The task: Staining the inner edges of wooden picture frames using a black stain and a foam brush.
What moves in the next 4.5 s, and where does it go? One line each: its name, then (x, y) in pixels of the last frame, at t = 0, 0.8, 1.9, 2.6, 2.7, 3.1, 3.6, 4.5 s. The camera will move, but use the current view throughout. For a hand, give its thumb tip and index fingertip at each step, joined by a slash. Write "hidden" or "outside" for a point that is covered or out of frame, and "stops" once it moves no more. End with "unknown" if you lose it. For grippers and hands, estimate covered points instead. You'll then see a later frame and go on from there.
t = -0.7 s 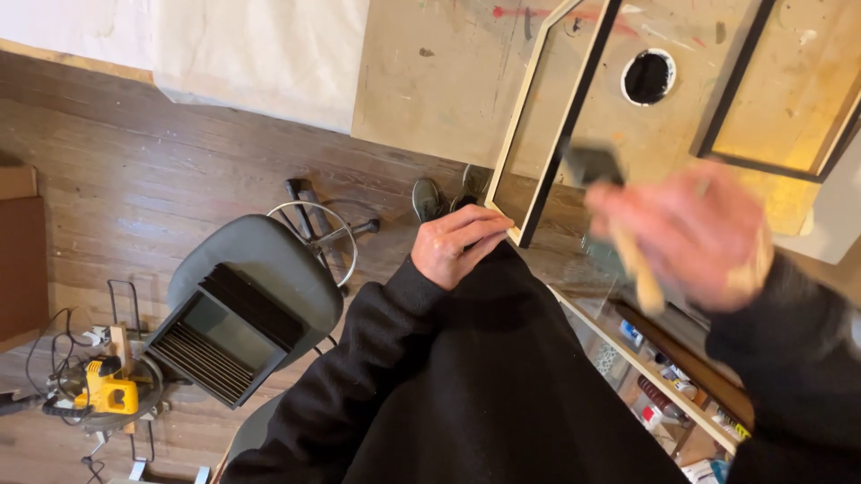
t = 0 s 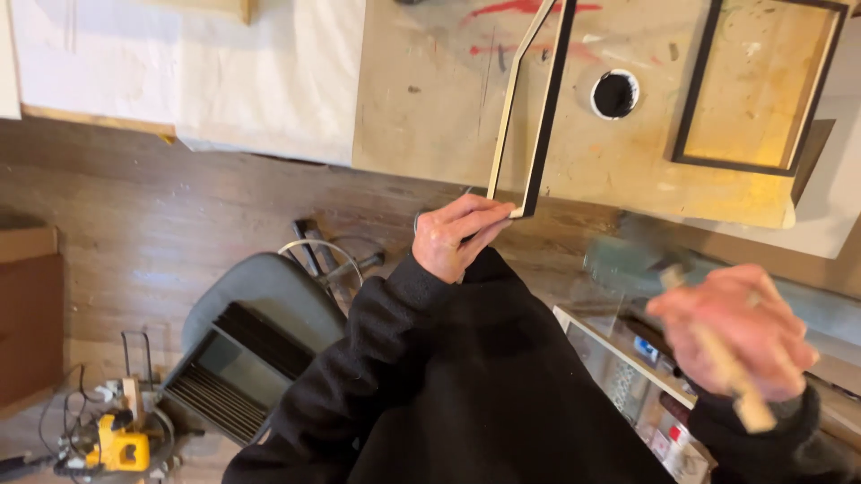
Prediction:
five-sided wooden frame: (531, 101) (624, 21) outside (667, 40) (650, 28) (564, 93) (550, 99) (549, 89)
foam brush with wooden handle: (700, 329) (780, 177) outside outside (776, 82) (656, 88) (659, 91) (663, 117)
left hand: (506, 221)/(508, 204) outside (703, 87)/(702, 39) (636, 159)/(639, 132) (602, 187)/(604, 163) (545, 243)/(552, 222) (532, 233)/(537, 212) (527, 225)/(530, 205)
right hand: (647, 328)/(663, 306) (607, 210)/(767, 201) outside (838, 61)/outside (782, 88)/(779, 78) (658, 80)/(661, 81) (660, 83)/(658, 85) (665, 107)/(665, 112)

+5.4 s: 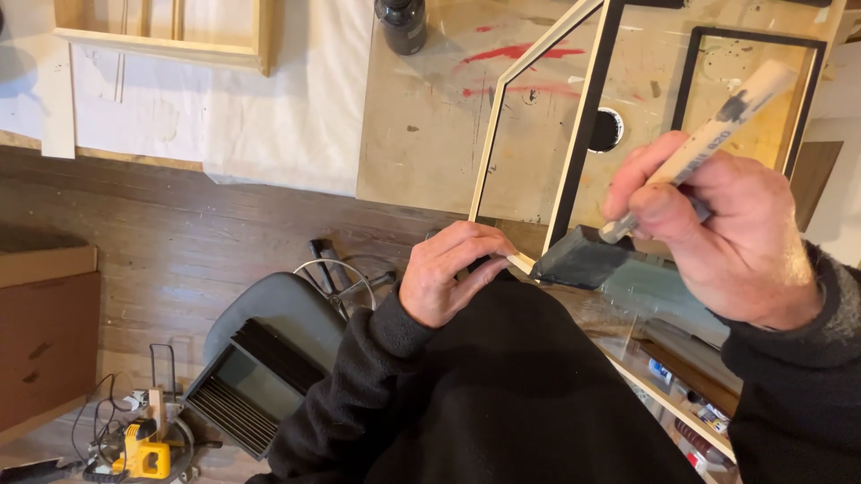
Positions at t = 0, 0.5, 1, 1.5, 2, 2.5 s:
five-sided wooden frame: (542, 134) (545, 136) (543, 140) (539, 139) (546, 145) (553, 155)
foam brush with wooden handle: (659, 186) (645, 197) (639, 198) (661, 199) (698, 117) (726, 6)
left hand: (505, 267)/(507, 248) (504, 269)/(506, 251) (504, 271)/(507, 251) (503, 272)/(505, 253) (504, 281)/(506, 264) (504, 288)/(508, 270)
right hand: (637, 201)/(618, 205) (627, 214)/(608, 214) (626, 219)/(604, 215) (652, 208)/(624, 205) (699, 114)/(670, 105) outside

